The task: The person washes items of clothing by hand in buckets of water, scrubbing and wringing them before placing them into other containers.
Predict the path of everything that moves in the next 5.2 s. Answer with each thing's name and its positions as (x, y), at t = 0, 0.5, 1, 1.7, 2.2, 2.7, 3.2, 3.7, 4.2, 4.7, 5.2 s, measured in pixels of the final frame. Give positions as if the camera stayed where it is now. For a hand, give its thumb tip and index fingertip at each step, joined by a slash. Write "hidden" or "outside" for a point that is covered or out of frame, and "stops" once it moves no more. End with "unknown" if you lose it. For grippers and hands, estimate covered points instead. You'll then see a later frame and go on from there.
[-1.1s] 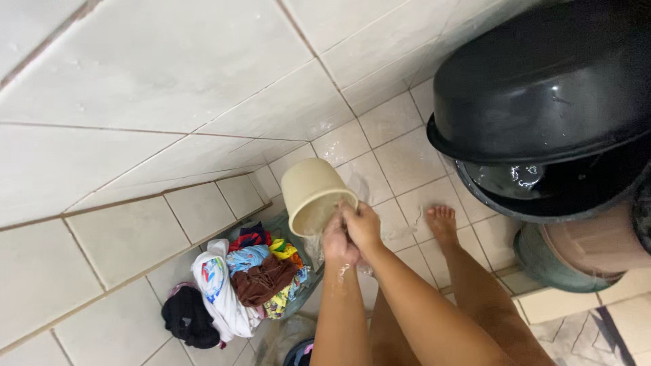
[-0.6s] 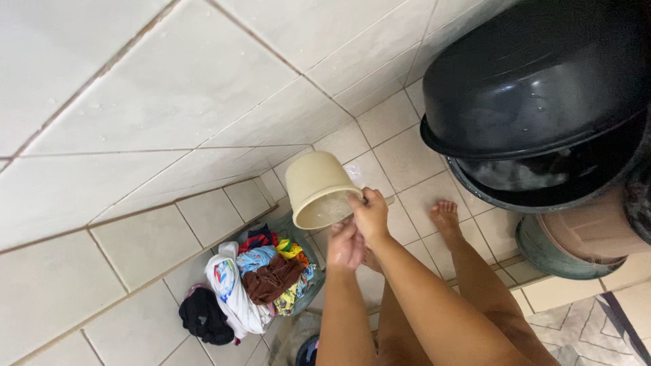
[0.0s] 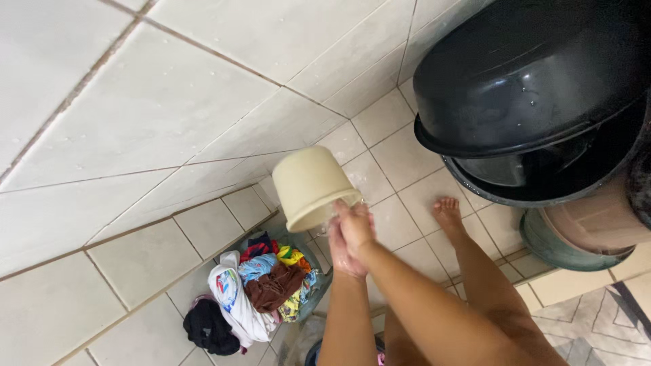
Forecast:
beige plastic water dipper: (314, 188) (336, 190) (408, 114) outside outside outside outside outside outside (549, 143) (524, 127)
left hand: (342, 216)/(357, 207) (328, 193)/(347, 181) (410, 151)/(409, 142) unknown
right hand: (336, 203)/(335, 193) (338, 184)/(331, 172) (455, 141)/(461, 128) unknown

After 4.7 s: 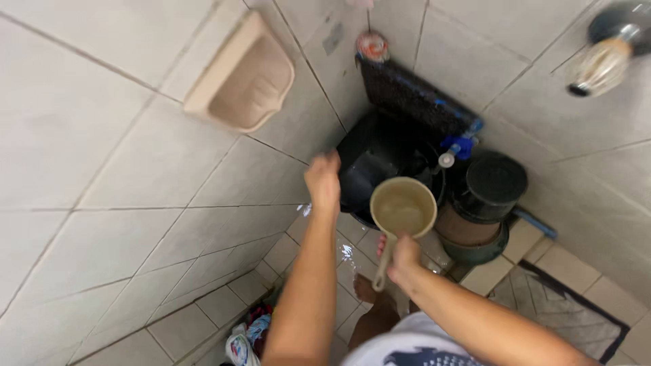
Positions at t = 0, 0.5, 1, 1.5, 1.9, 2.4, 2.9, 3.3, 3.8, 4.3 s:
beige plastic water dipper: (403, 209) (399, 205) (399, 205) (399, 205) (399, 205) (418, 200) (419, 231) (388, 237) (285, 280) (249, 260)
left hand: (331, 155)/(330, 171) (329, 254)/(337, 257) (321, 251)/(327, 251) (316, 259)/(324, 264) (332, 235)/(332, 239) (338, 243)/(338, 243) (343, 242)/(344, 239) (345, 259)/(335, 259) (337, 263)/(335, 260) (294, 244)/(294, 239)
right hand: (395, 231)/(384, 228) (355, 251)/(350, 255) (317, 259)/(310, 263) (327, 278)/(325, 271) (379, 217)/(380, 220) (376, 182)/(377, 185) (390, 186)/(400, 182) (403, 230)/(400, 231) (311, 257)/(309, 252) (280, 243)/(280, 231)

